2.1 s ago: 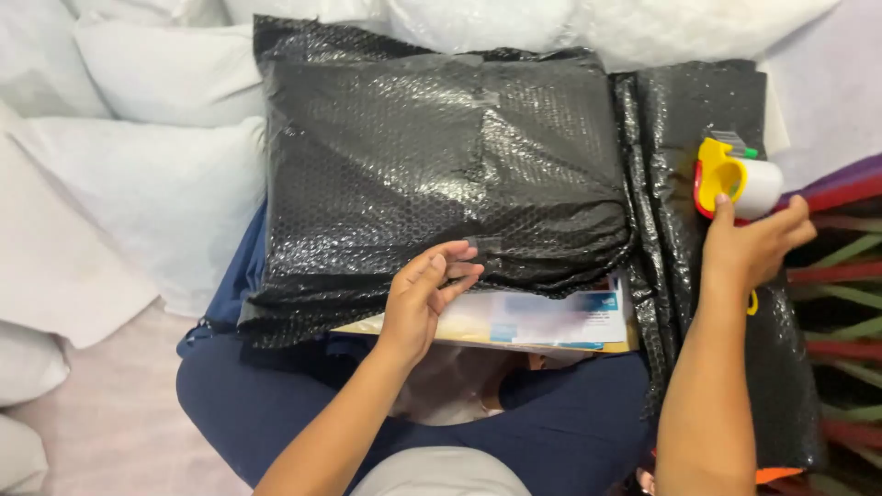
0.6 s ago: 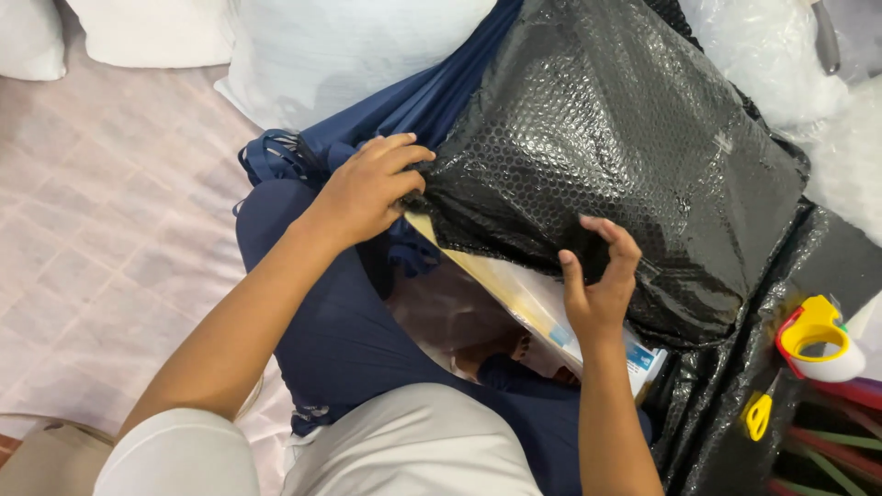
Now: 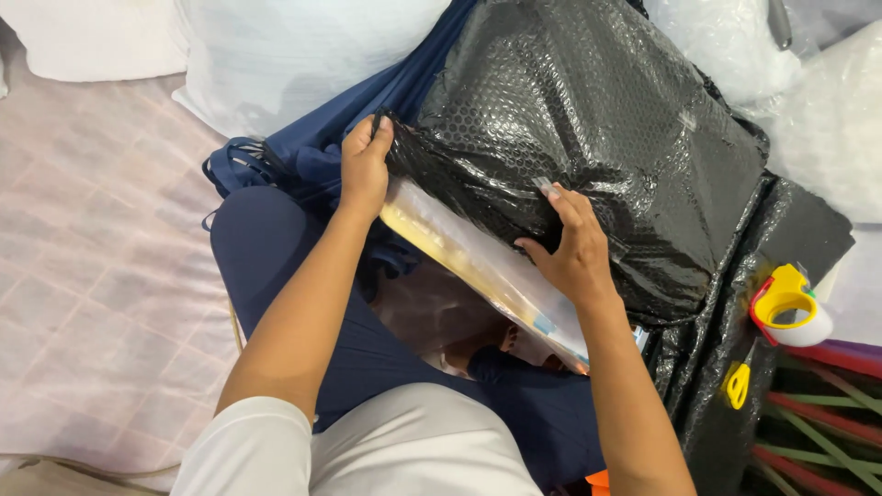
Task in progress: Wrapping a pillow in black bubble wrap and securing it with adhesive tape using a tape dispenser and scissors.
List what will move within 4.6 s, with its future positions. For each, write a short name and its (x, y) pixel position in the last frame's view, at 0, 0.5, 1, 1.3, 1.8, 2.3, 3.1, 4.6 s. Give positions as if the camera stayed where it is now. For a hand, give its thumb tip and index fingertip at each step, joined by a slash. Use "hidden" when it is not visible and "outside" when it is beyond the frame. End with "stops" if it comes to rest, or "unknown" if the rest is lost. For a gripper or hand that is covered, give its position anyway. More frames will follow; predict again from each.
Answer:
pillow wrapped in black bubble wrap: (586, 154) (579, 155) (592, 148) (591, 142) (575, 120) (549, 91) (547, 91) (557, 97)
piece of clear tape: (544, 185) (546, 188) (544, 190) (538, 169) (416, 42) (410, 43) (430, 90) (436, 96)
left hand: (383, 116)/(394, 142) (375, 178)/(372, 142) (413, 123)/(416, 139) (425, 116)/(422, 132) (434, 120)/(428, 129) (430, 104)/(430, 110) (438, 101)/(433, 109) (437, 104)/(441, 106)
right hand: (518, 237)/(550, 193) (518, 235)/(552, 196) (519, 238)/(551, 201) (510, 224)/(545, 176) (427, 98)/(413, 39) (425, 86)/(415, 40) (422, 77)/(426, 76) (438, 89)/(442, 88)

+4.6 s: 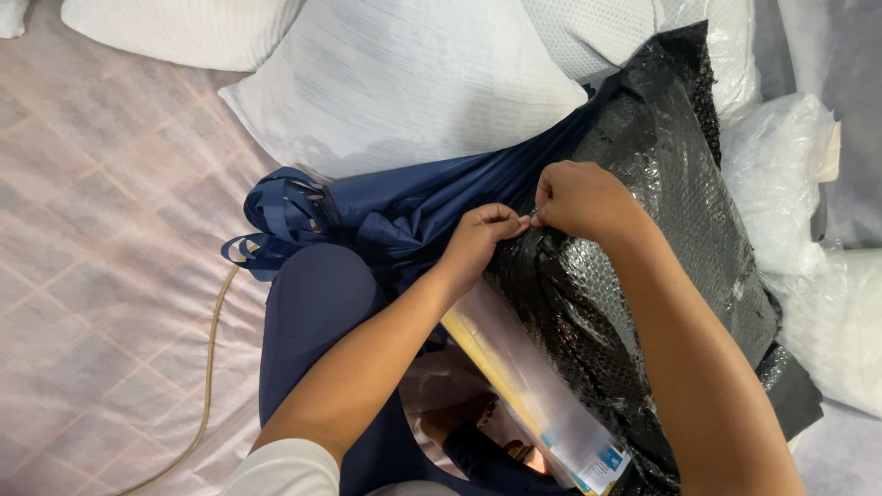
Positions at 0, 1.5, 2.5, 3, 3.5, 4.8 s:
pillow wrapped in black bubble wrap: (655, 262) (652, 260) (690, 295) (708, 328) (676, 326) (629, 370)
left hand: (529, 221)/(530, 223) (543, 229)/(524, 194) (546, 221)/(543, 223) (547, 231)/(550, 229) (619, 211)/(571, 196) (606, 343)/(527, 293)
right hand: (542, 216)/(544, 213) (544, 196)/(549, 196) (657, 295)/(681, 283) (732, 442)/(746, 438) (699, 441)/(690, 440) (742, 353)/(706, 338)

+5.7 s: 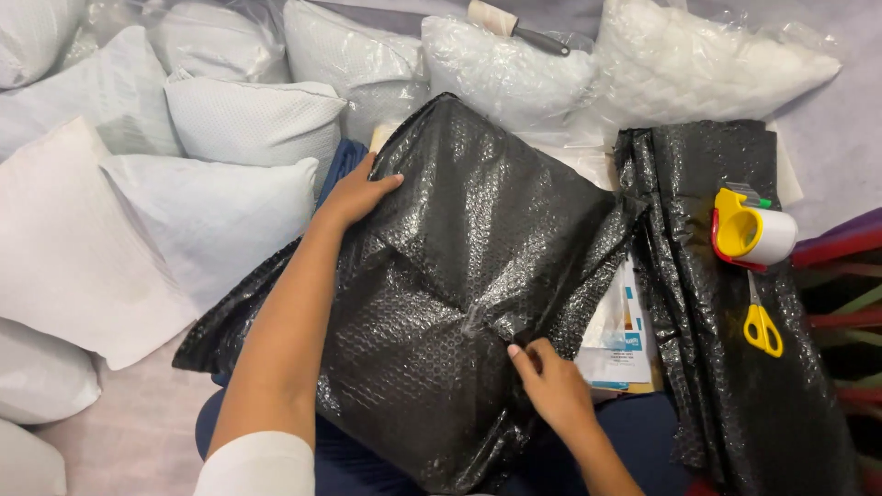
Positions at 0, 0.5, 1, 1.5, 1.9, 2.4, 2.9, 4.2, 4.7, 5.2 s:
pillow wrapped in black bubble wrap: (448, 289) (419, 293) (420, 286) (428, 283) (455, 238) (457, 236) (457, 238) (462, 228) (448, 225) (462, 237)
left hand: (401, 176)/(371, 151) (269, 366)/(215, 376) (276, 270)/(230, 268) (286, 206)/(252, 185) (391, 219)/(380, 168) (419, 316)/(435, 289) (433, 358)/(454, 336) (443, 354)/(442, 345) (446, 333)/(453, 324) (464, 331)/(463, 325)
right hand: (514, 349)/(527, 365) (559, 160)/(572, 153) (572, 184)/(585, 202) (598, 270)/(601, 285) (589, 282)/(616, 258) (566, 296)/(586, 279) (475, 373)/(472, 357) (489, 355)/(486, 352) (494, 329)/(489, 326) (698, 292)/(750, 286)

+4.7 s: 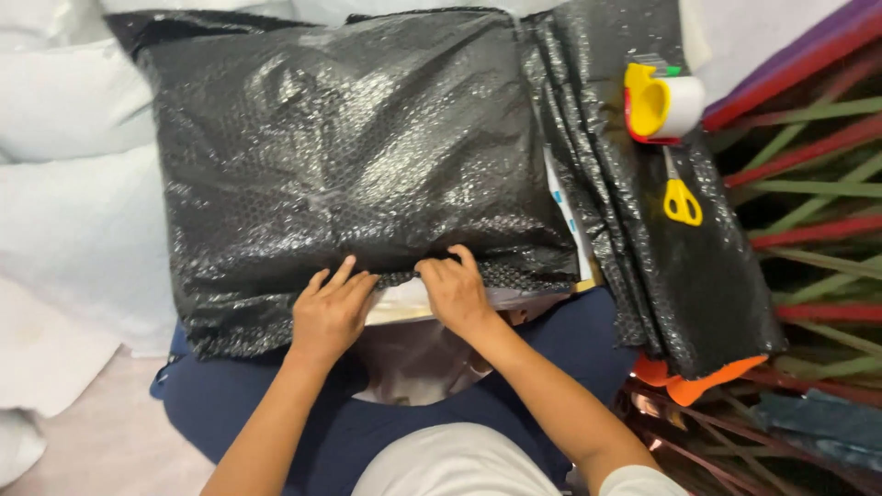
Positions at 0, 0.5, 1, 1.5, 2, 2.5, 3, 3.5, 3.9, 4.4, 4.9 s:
pillow wrapped in black bubble wrap: (351, 172) (370, 182) stops
yellow and red tape dispenser: (661, 103) (661, 103) (659, 103) (446, 269) (423, 337) (420, 340) (422, 341) (414, 344) (406, 344) (410, 350) (408, 352)
left hand: (374, 289)/(379, 279) (385, 285)/(382, 280) (360, 269)/(362, 257) (412, 265)/(411, 234) (415, 307)/(424, 282) (410, 316)/(420, 295) (418, 310)/(421, 299) (419, 313)/(415, 303) (409, 309)/(409, 303) (418, 316)/(419, 308) (416, 320)/(416, 312)
right hand: (424, 272)/(419, 270) (612, 183)/(660, 164) (646, 131)/(679, 125) (449, 326)/(482, 290) (434, 298)/(440, 272) (433, 293)/(443, 296) (442, 283)/(449, 293) (441, 288)/(441, 295) (435, 296)/(419, 293) (426, 307)/(432, 306) (424, 299)/(434, 303)

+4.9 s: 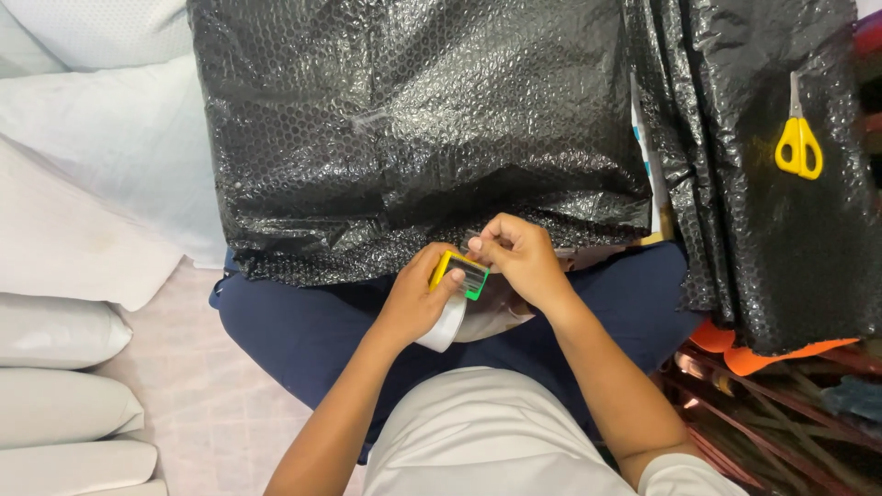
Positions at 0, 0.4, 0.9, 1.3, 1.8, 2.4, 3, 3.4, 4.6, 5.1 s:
yellow and red tape dispenser: (451, 296) (456, 315) (464, 326) (465, 330) (460, 322) (448, 296) (458, 315) (448, 326) (424, 322) (424, 332)
yellow-handled scissors: (798, 135) (798, 135) (798, 135) (798, 135) (798, 135) (795, 135) (563, 221) (509, 209) (528, 279) (515, 279)
left hand: (461, 265)/(461, 256) (474, 310)/(469, 245) (470, 327)/(486, 285) (470, 324)/(495, 286) (469, 315)/(492, 267) (454, 279)/(478, 220) (473, 303)/(492, 246) (466, 313)/(481, 266) (439, 312)/(456, 241) (440, 326)/(464, 253)
right hand: (471, 243)/(481, 248) (479, 248)/(484, 246) (476, 272)/(473, 257) (486, 266)/(472, 244) (618, 168)/(624, 156) (801, 157)/(807, 156) (538, 245)/(585, 194) (507, 240)/(534, 203) (540, 305)/(540, 290) (530, 301)/(532, 285)

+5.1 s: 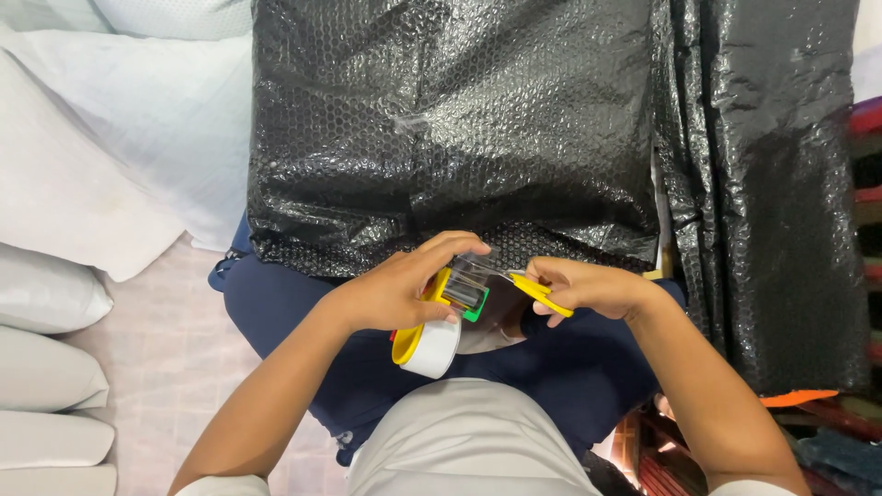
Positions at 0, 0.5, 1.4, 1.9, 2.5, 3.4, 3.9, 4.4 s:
yellow and red tape dispenser: (437, 321) (438, 321) (443, 322) (444, 322) (444, 322) (482, 285) (537, 263) (643, 202)
yellow-handled scissors: (525, 285) (526, 284) (530, 282) (531, 287) (522, 280) (769, 214) (831, 218) (831, 218)
piece of clear tape: hidden hidden hidden hidden (489, 260) (488, 200) (509, 168) (491, 181)
left hand: (452, 317)/(484, 250) (453, 318)/(483, 249) (458, 316)/(486, 245) (460, 317)/(488, 244) (463, 320)/(494, 248) (487, 273)/(488, 197) (536, 239)/(499, 166) (488, 219)/(476, 182)
right hand: (535, 309)/(537, 295) (539, 301)/(536, 296) (536, 298)/(544, 297) (550, 308)/(539, 301) (538, 298)/(531, 294) (764, 236)/(766, 238) (580, 290)/(591, 252) (664, 243)/(657, 228)

